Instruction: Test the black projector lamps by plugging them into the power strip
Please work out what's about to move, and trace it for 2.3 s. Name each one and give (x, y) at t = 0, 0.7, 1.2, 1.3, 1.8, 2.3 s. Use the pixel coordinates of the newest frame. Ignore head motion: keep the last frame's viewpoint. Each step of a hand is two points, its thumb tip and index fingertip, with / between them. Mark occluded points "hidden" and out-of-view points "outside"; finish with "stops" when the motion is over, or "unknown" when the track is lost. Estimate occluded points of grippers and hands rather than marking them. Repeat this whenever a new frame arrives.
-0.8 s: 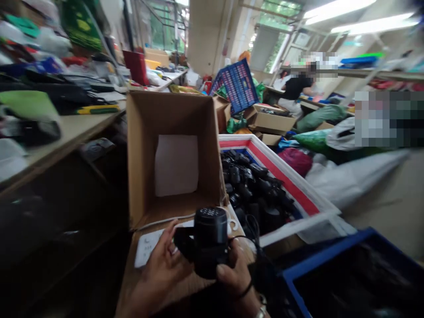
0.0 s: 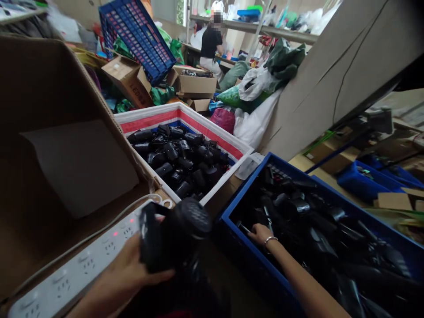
black projector lamp: (178, 235) (225, 218) (224, 219) (224, 219) (224, 215) (222, 221)
small mallet with yellow tip: (245, 230) (261, 220) (277, 204) (312, 200) (260, 217) (244, 218)
left hand: (174, 259)/(170, 219) (220, 233)/(217, 207) (220, 234)/(217, 208) (219, 234)/(217, 207) (224, 231)/(217, 212) (215, 219)/(222, 228)
right hand: (247, 229)/(249, 230) (268, 233)/(261, 225) (283, 223)/(276, 206) (295, 221)/(292, 202) (266, 229)/(260, 221) (252, 229)/(248, 222)

